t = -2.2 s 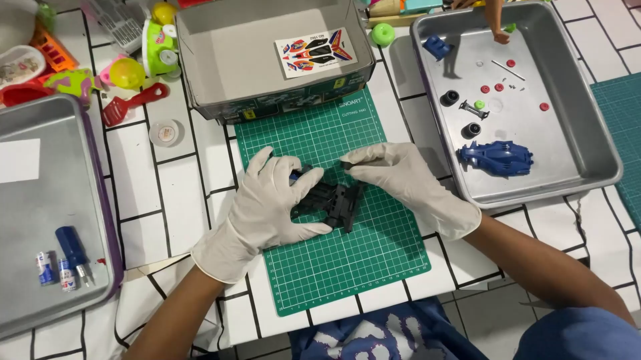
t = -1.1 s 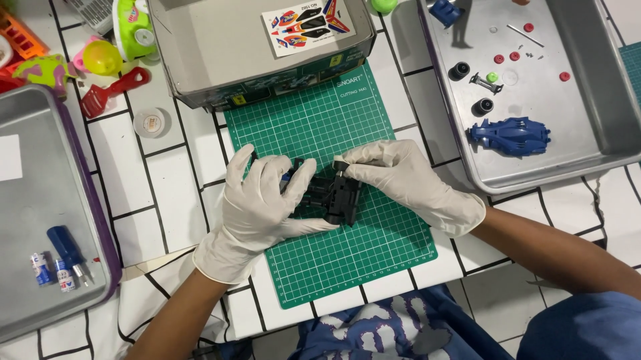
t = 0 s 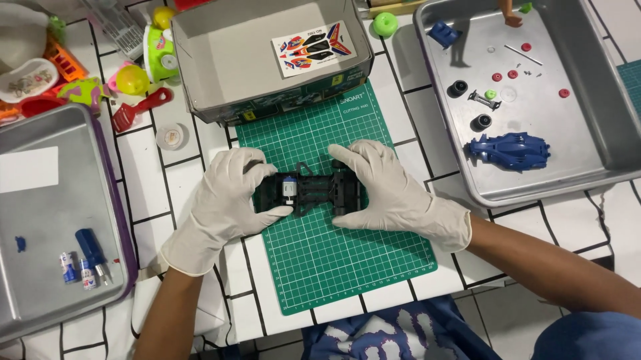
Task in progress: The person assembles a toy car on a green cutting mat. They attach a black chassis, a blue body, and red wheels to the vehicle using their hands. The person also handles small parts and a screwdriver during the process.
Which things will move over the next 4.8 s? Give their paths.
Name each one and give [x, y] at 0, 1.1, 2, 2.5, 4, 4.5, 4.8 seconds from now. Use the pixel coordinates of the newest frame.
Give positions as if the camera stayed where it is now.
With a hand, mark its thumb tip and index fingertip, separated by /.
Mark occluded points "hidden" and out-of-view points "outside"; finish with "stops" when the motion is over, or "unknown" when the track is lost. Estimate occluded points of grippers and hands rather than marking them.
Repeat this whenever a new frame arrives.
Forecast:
black wheel: [339, 165] [344, 168] [334, 153] stops
thin metal axle: [523, 54] [523, 54] [531, 55] [543, 63] [304, 188] [324, 200] [337, 206]
black wheel: [481, 122] [481, 122] [481, 122] hidden [333, 178] [342, 193] [340, 196]
left hand: [295, 208]/[272, 169] [294, 212]/[268, 180] [283, 214]/[268, 159] [277, 218]/[266, 166] [294, 180]/[304, 178] [314, 209]/[318, 205] [322, 222]/[323, 207]
right hand: [340, 223]/[332, 146] [340, 215]/[330, 151] [547, 63]/[541, 60] [521, 109]/[516, 95] [343, 185]/[313, 177] [344, 199]/[337, 176] [346, 210]/[349, 191]

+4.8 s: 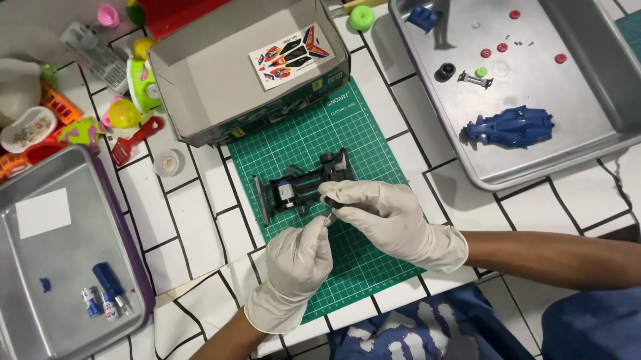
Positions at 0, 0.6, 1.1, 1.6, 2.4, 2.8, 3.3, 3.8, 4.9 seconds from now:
left hand: [321, 229]/[319, 215] [322, 231]/[324, 218] [325, 230]/[325, 218] [324, 231]/[325, 222] [325, 231]/[321, 218] [323, 229]/[324, 217] [325, 230]/[322, 217] [319, 228]/[328, 220] [320, 228]/[335, 236]
right hand: [339, 216]/[339, 197] [336, 221]/[335, 204] [344, 214]/[338, 204] [330, 220]/[328, 208] [332, 218]/[325, 203] [329, 216]/[324, 204] [332, 215]/[325, 203] [329, 215]/[319, 209] [329, 214]/[327, 207]

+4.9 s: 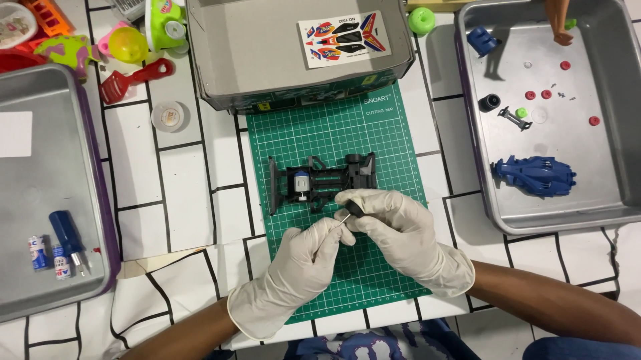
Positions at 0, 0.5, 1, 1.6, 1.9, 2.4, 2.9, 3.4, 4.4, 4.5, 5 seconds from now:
black toy car chassis: [322, 182] [322, 182] [322, 182] [322, 182] [322, 182] [322, 182] [322, 182] [322, 182] [331, 178] [327, 183] [313, 215]
black wheel: [353, 159] [353, 159] [353, 159] [353, 159] [353, 159] [353, 159] [353, 159] [353, 159] [377, 171] [373, 187] [350, 237]
thin metal axle: [346, 218] [344, 219] [341, 216] [347, 218] [344, 219] [343, 219] [344, 220] [343, 222] hidden hidden [353, 180]
black wheel: [355, 208] [352, 210] [348, 206] [355, 209] [355, 209] [352, 210] [353, 211] [354, 215] [407, 155] [407, 156] [385, 175]
left hand: [339, 233]/[351, 244] [338, 229]/[350, 246] [335, 225]/[350, 245] [336, 238]/[348, 236] [339, 234]/[348, 246] [338, 228]/[351, 250] [341, 229]/[353, 249] [342, 227]/[351, 244] [323, 185]/[295, 152] [315, 184]/[300, 148] [305, 208]/[304, 172]
right hand: [360, 222]/[359, 215] [353, 226]/[354, 208] [354, 221]/[350, 210] [357, 225]/[360, 216] [360, 227]/[361, 214] [355, 227]/[356, 208] [353, 231]/[357, 211] [358, 233]/[361, 220] [396, 163]/[395, 137] [398, 167]/[393, 142] [375, 185]/[376, 157]

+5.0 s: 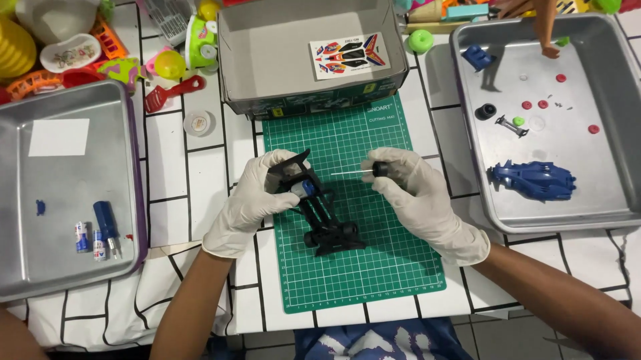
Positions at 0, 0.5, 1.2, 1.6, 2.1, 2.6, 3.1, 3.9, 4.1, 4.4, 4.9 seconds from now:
black toy car chassis: [316, 207] [321, 219] [325, 207] [327, 209] [327, 209] [329, 205] [331, 205] [328, 206] stops
black wheel: [350, 229] [356, 246] [349, 237] [352, 239] [349, 239] [351, 234] stops
thin metal axle: [351, 173] [345, 188] [339, 181] [336, 179] [334, 179] [332, 177] [338, 174] [340, 175] [340, 175] [340, 175] [346, 178]
black wheel: [381, 169] [375, 182] [365, 178] stops
small green gear: [518, 121] [518, 121] [518, 121] [518, 121] [518, 121] [518, 121] [518, 121] [518, 121] [512, 121] [468, 134] [374, 162]
left hand: [308, 198]/[307, 166] [311, 218]/[311, 187] [319, 205]/[317, 173] [314, 206]/[315, 175] [315, 198]/[314, 170] [304, 193]/[310, 169] [305, 195]/[310, 180] [274, 158]/[289, 152] [275, 158]/[292, 153] [274, 160]/[288, 154] [334, 174]/[333, 161]
right hand: [371, 178]/[372, 153] [366, 183]/[366, 160] [361, 184]/[356, 162] [360, 187]/[358, 170] [355, 189]/[358, 169] [357, 188]/[354, 166] [361, 186]/[356, 166] [530, 122]/[520, 107] [520, 124]/[508, 112] [515, 117]/[507, 111] [377, 162]/[369, 152]

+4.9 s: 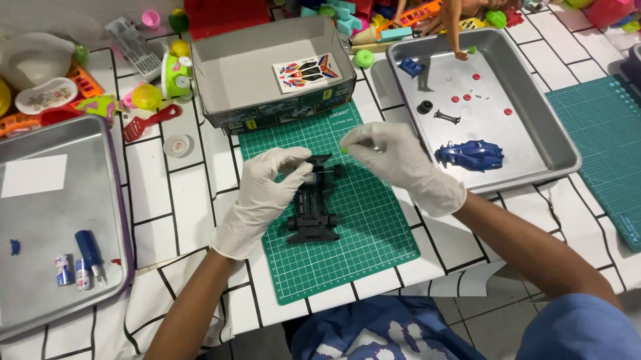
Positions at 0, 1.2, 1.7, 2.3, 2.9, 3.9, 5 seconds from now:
black toy car chassis: [311, 202] [312, 200] [312, 200] [312, 200] [313, 200] [308, 180] [312, 180]
black wheel: [339, 171] [342, 179] [339, 179] [341, 180] [340, 182] [343, 179] [338, 185]
small green gear: [344, 150] [300, 170] [302, 172] [301, 169] [302, 171] hidden hidden
left hand: [312, 164]/[309, 152] [296, 175]/[300, 180] [298, 167]/[299, 173] [301, 172]/[297, 169] [300, 178]/[298, 173] [318, 194]/[303, 155] [329, 198]/[310, 158]
right hand: [346, 149]/[338, 140] [345, 182]/[333, 162] [344, 182]/[331, 162] [346, 181]/[332, 160] [346, 183]/[332, 163] [341, 182]/[340, 159] [337, 180]/[334, 167]

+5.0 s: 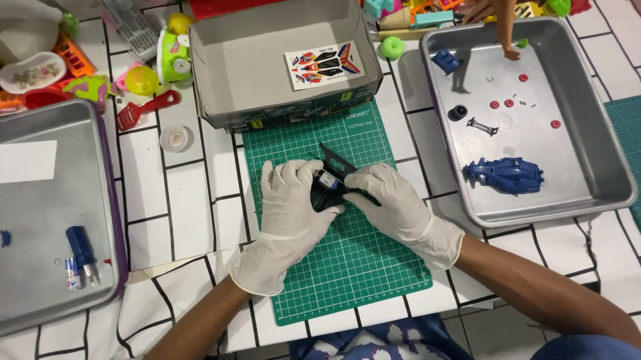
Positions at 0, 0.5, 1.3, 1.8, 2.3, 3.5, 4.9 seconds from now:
black toy car chassis: [320, 192] [328, 188] [333, 197] [338, 207] [335, 206] [328, 197] [314, 204]
thin metal axle: [335, 178] [337, 177] [354, 198] [355, 206] [353, 204] [344, 197] [344, 199]
black wheel: [349, 193] hidden hidden hidden hidden [343, 219] [342, 219]
small green gear: hidden [323, 167] [350, 185] [355, 196] [352, 192] [342, 185] [340, 189]
black wheel: [457, 113] [457, 113] [435, 116] [365, 172] [354, 177] [344, 175] [339, 180]
left hand: [337, 212]/[320, 168] [357, 207]/[313, 165] [347, 221]/[347, 174] [349, 231]/[349, 186] [353, 226]/[345, 183] [353, 226]/[333, 177] [295, 236]/[283, 180]
right hand: [348, 193]/[346, 181] [372, 180]/[369, 162] [434, 129]/[434, 101] [353, 177]/[356, 166] [356, 177]/[348, 168] [346, 203]/[345, 160] [338, 231]/[331, 172]

